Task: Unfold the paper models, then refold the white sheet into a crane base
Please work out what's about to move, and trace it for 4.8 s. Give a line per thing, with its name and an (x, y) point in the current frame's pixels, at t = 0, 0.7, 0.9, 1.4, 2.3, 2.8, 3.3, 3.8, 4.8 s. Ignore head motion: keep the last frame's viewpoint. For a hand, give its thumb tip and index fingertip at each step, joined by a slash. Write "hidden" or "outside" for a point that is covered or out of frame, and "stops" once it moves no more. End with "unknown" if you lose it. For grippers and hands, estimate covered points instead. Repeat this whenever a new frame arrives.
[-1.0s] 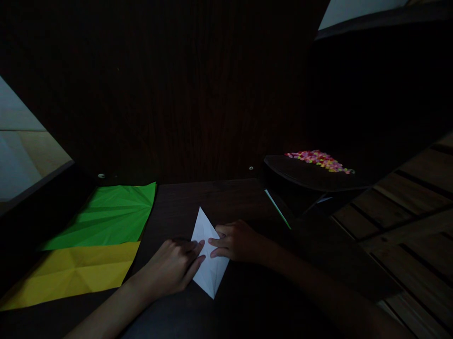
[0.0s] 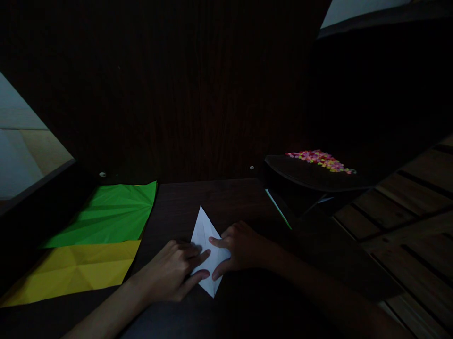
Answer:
left hand: (204, 277)/(211, 255) (205, 276)/(209, 257) (206, 274)/(207, 253) (207, 271)/(210, 255) (206, 266)/(212, 245) (205, 272)/(211, 242) (211, 285)/(209, 240) stops
right hand: (213, 281)/(210, 243) (213, 281)/(209, 242) (211, 272)/(209, 239) (215, 249)/(206, 246) (212, 253)/(207, 237) (214, 259)/(215, 247) (212, 266)/(215, 247) (210, 246)/(217, 247) (210, 242)/(213, 241)

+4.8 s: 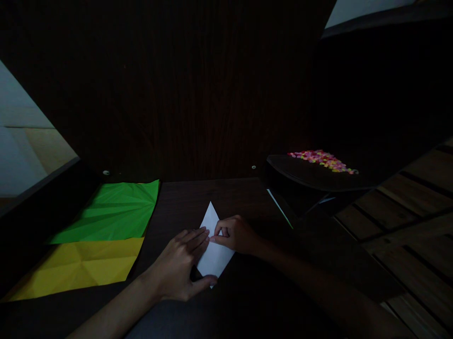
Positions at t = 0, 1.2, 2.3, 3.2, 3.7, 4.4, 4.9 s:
left hand: (212, 283)/(214, 241) (212, 283)/(220, 254) (210, 281)/(218, 256) (212, 281)/(218, 256) (210, 281)/(220, 250) (211, 281)/(222, 250) (210, 280)/(225, 256)
right hand: (212, 240)/(215, 239) (218, 229)/(222, 229) (219, 230)/(223, 229) (216, 237)/(223, 230) (216, 238)/(224, 230) stops

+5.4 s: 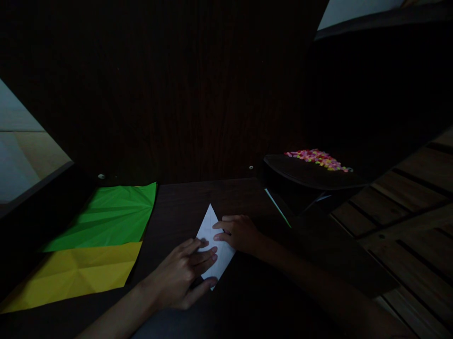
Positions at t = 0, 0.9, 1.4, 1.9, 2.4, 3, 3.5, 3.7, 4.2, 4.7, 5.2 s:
white folded origami paper: (213, 248) (215, 246) (215, 246) (215, 245) (211, 240) (210, 238) (209, 238) (209, 238) (211, 242) (211, 245) (212, 246)
left hand: (211, 283)/(221, 260) (213, 269)/(212, 233) (212, 269)/(214, 238) (212, 267)/(220, 237) (211, 261)/(212, 231) (211, 258)/(209, 227) (211, 258)/(211, 231) (211, 258)/(210, 230) (212, 262)/(211, 228) (209, 263)/(208, 222) (207, 252)/(208, 228)
right hand: (215, 238)/(213, 232) (216, 232)/(211, 228) (218, 231)/(222, 232) (221, 231)/(223, 226) (219, 226)/(221, 226) (219, 227)/(218, 225) (218, 227)/(218, 224) (216, 227)/(216, 222) (211, 239)/(209, 221) (208, 246)/(201, 243) (209, 248)/(208, 250)

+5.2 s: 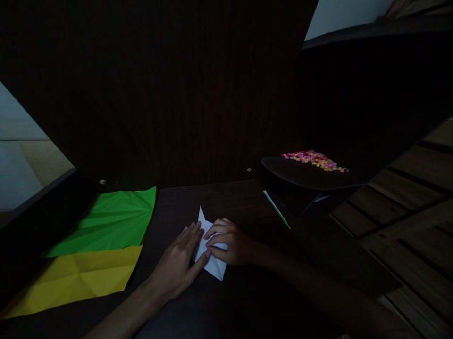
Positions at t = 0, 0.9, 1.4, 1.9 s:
white folded origami paper: (212, 248) (208, 258) (204, 252) (203, 253)
left hand: (206, 254)/(207, 230) (200, 247)/(210, 228) (204, 245)/(201, 235) (202, 246)/(205, 244)
right hand: (208, 250)/(207, 252) (212, 233)/(210, 225) (213, 237)/(212, 231) (209, 247)/(205, 238)

